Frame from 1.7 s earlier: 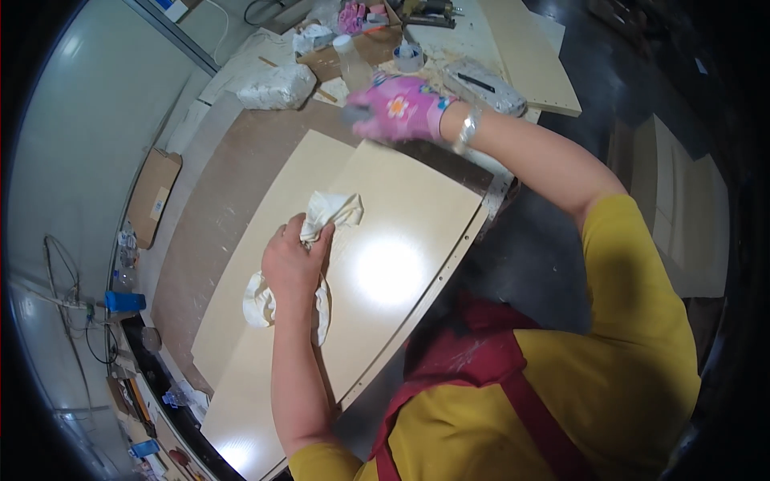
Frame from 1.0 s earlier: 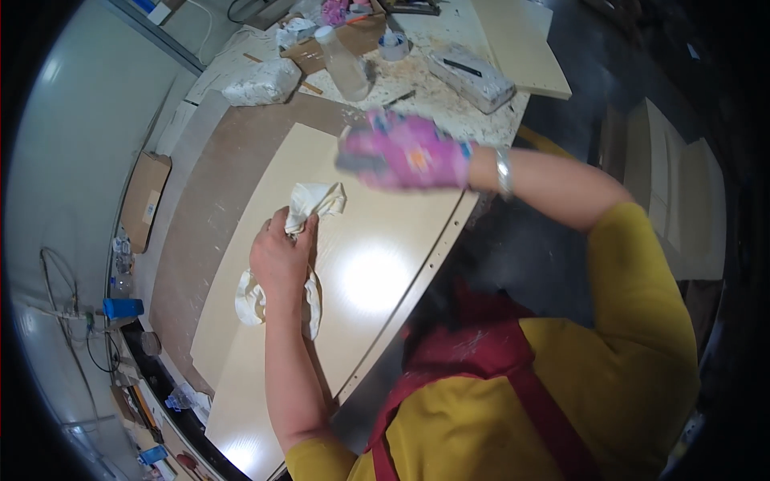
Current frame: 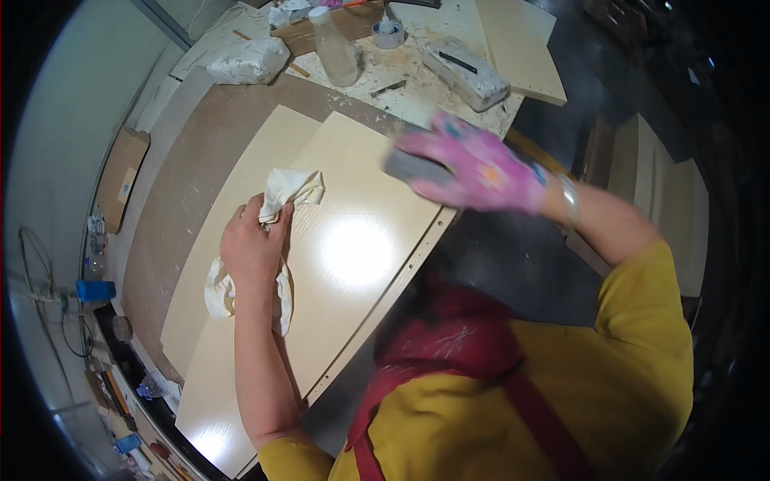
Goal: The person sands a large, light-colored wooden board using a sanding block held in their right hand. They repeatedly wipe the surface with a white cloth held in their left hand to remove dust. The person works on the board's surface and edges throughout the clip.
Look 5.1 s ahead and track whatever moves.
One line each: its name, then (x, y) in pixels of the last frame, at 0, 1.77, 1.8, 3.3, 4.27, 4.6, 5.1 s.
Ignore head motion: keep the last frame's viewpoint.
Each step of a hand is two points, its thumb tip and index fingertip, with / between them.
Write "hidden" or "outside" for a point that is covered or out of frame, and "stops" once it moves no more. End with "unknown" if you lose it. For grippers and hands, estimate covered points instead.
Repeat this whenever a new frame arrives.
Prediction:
gray sanding block: (416, 165) (380, 271) (413, 227) (271, 433) (167, 461) (231, 476) (154, 391)
white cloth: (280, 202) (275, 190) (275, 188) (186, 380) (167, 407) (255, 448) (241, 437)
left hand: (286, 207)/(263, 201) (282, 191)/(258, 190) (283, 190)/(259, 189) (196, 393)/(185, 378) (181, 411)/(166, 399) (257, 430)/(244, 413) (250, 426)/(239, 414)
right hand: (409, 182)/(392, 135) (391, 305)/(373, 272) (422, 271)/(410, 231) (294, 448)/(259, 433) (198, 479)/(175, 460) (227, 470)/(216, 466) (165, 407)/(155, 392)

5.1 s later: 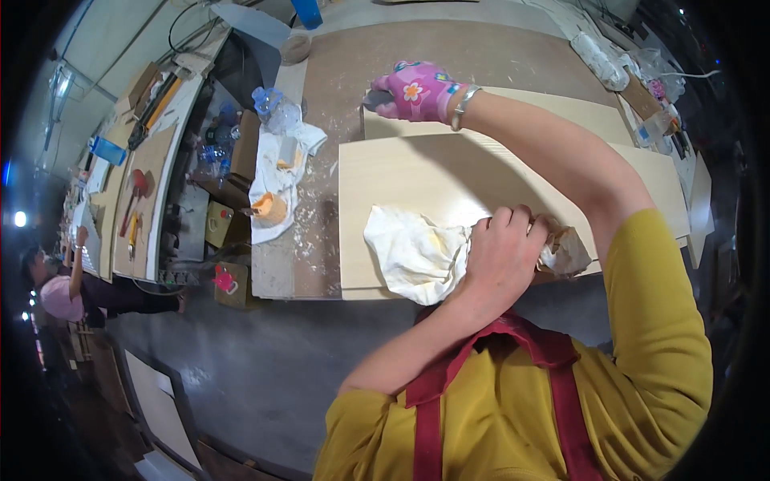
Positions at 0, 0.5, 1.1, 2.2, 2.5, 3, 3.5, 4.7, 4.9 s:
gray sanding block: (378, 99) (393, 135) (637, 141) (668, 200) (666, 196) (663, 234) (649, 225) (670, 194) (683, 214)
white cloth: (439, 253) (437, 256) (493, 240) (500, 186) (332, 119) (634, 158) (673, 244) (540, 86) (546, 12)
light wooden board: (505, 198) (505, 198) (505, 198) (500, 205) (520, 206) (617, 199) (617, 199) (620, 156) (626, 93)
left hand: (524, 246)/(536, 224) (505, 248)/(522, 228) (498, 236)/(492, 213) (507, 208)/(498, 169) (336, 128)/(317, 132) (632, 167)/(635, 156) (673, 232)/(679, 236) (552, 95)/(546, 89) (560, 24)/(550, 18)
right hand: (365, 125)/(360, 102) (436, 143)/(443, 138) (642, 156)/(640, 140) (675, 202)/(672, 182) (675, 202)/(671, 182) (671, 245)/(655, 213) (656, 249)/(639, 216) (677, 198)/(667, 168) (691, 224)/(679, 192)

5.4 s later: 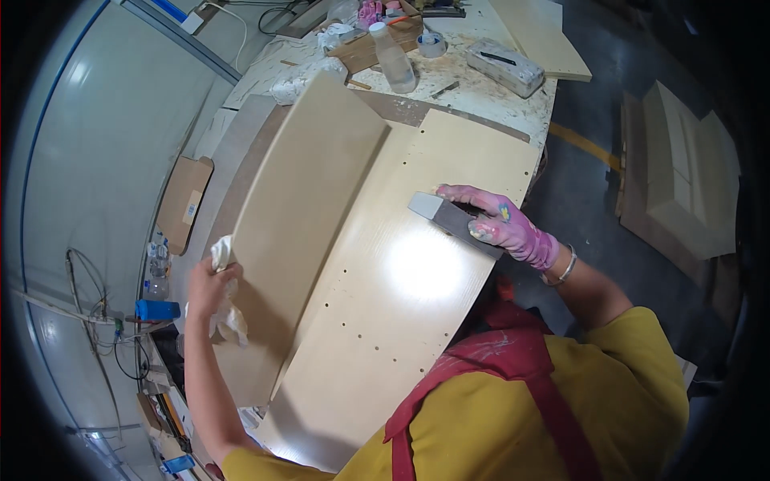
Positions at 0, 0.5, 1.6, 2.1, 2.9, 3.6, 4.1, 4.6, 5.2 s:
gray sanding block: (455, 221) (456, 218) (545, 126) (520, 112) (466, 121) (439, 113) (439, 92) (345, 247) (357, 245)
white cloth: (226, 289) (255, 262) (426, 137) (442, 186) (414, 202) (413, 204) (411, 202) (433, 340) (413, 379)
light wooden board: (295, 240) (315, 228) (297, 244) stops
left hand: (234, 268)/(229, 268) (261, 241)/(254, 246) (474, 131)/(465, 122) (477, 215)/(464, 187) (407, 221)/(391, 196) (404, 221)/(390, 194) (404, 215)/(395, 189) (429, 360)/(433, 330) (411, 395)/(404, 369)
right hand: (471, 229)/(439, 194) (469, 226)/(446, 190) (570, 115)/(541, 108) (521, 102)/(503, 93) (466, 133)/(451, 105) (441, 110)/(433, 93) (438, 93)/(434, 79) (364, 243)/(357, 232) (370, 265)/(344, 241)

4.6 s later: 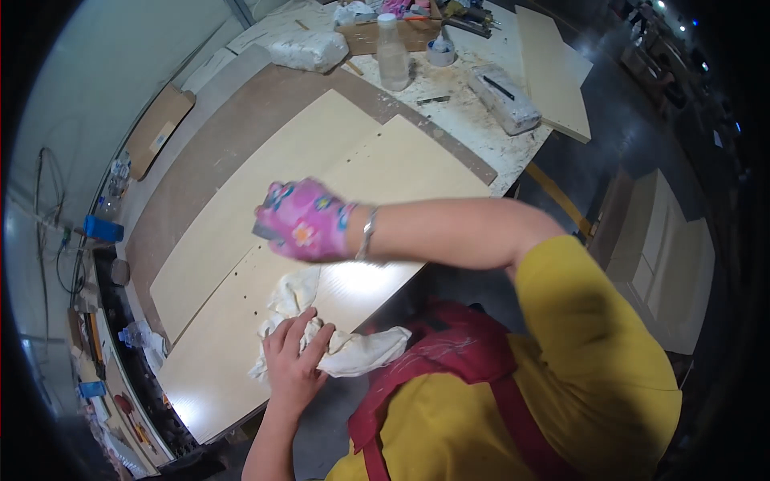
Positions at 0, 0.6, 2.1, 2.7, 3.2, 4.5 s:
gray sanding block: (269, 224) (278, 226) (169, 397) (164, 406) (206, 444) (214, 241)
white cloth: (327, 339) (299, 369) (255, 363) (251, 361) (258, 379) (238, 363)
left hand: (320, 356)/(328, 329) (296, 383)/(292, 357) (283, 388)/(270, 370) (281, 383)/(271, 368) (281, 387)/(273, 373) (229, 363)/(208, 340)
right hand: (288, 225)/(287, 212) (284, 249)/(268, 219) (170, 402)/(160, 387) (178, 415)/(172, 409) (208, 440)/(200, 439) (201, 248)/(201, 215)

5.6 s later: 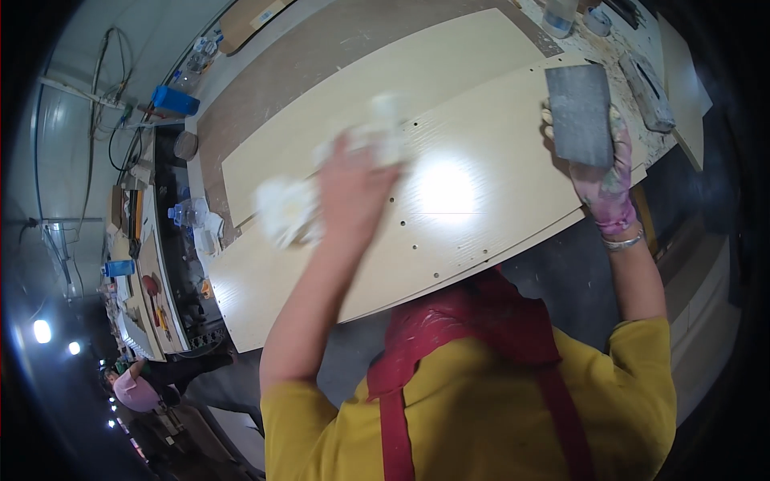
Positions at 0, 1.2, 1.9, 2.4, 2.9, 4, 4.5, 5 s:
gray sanding block: (580, 114) (290, 347) (310, 325) (429, 251) (552, 190) (646, 115) (606, 80) (607, 82)
white cloth: (331, 174) (249, 253) (235, 237) (235, 222) (343, 179) (333, 179) (519, 76) (524, 74)
left hand: (398, 181)/(380, 154) (256, 239)/(240, 218) (241, 235)/(229, 218) (238, 236)/(226, 219) (329, 202)/(321, 172) (316, 206)/(313, 170) (526, 89)/(510, 61) (523, 86)/(513, 60)
right hand: (615, 114)/(569, 93) (303, 358)/(273, 349) (393, 296)/(409, 252) (449, 270)/(466, 224) (537, 228)/(556, 184) (639, 127)/(641, 104) (605, 105)/(608, 74) (604, 85)/(605, 67)

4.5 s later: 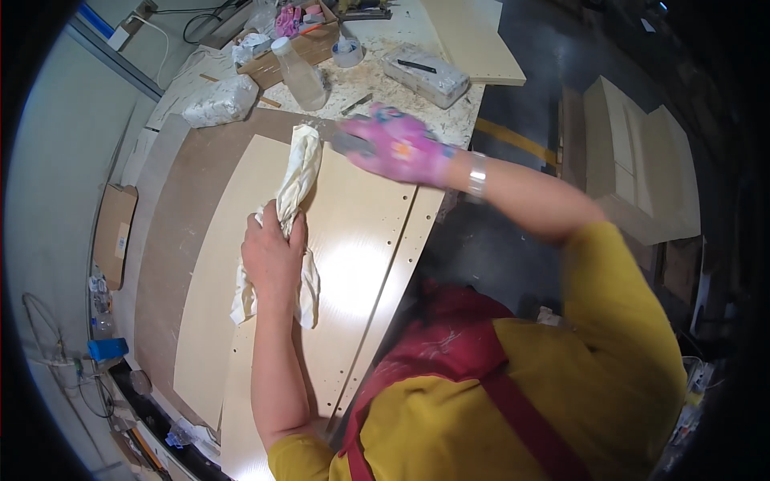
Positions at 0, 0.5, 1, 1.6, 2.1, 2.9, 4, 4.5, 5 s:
gray sanding block: (351, 141) (364, 128) (353, 72) (323, 175) (340, 207) (409, 63) (465, 146) (406, 157) (361, 144)
white cloth: (286, 210) (288, 206) (284, 206) (316, 418) (253, 397) (233, 480) (293, 189) (282, 187) (284, 181)
left hand: (297, 218)/(273, 204) (293, 218)/(273, 202) (286, 223)/(269, 200) (337, 416)/(320, 411) (259, 385)/(241, 380) (275, 466)/(268, 464) (312, 196)/(289, 195) (299, 192)/(278, 197) (303, 191)/(280, 194)
right hand: (364, 167)/(351, 131) (360, 138)/(356, 113) (354, 92)/(352, 77) (329, 155)/(303, 157) (340, 199)/(318, 177) (440, 46)/(396, 54) (461, 151)/(447, 117) (397, 166)/(375, 129) (355, 161)/(342, 123)

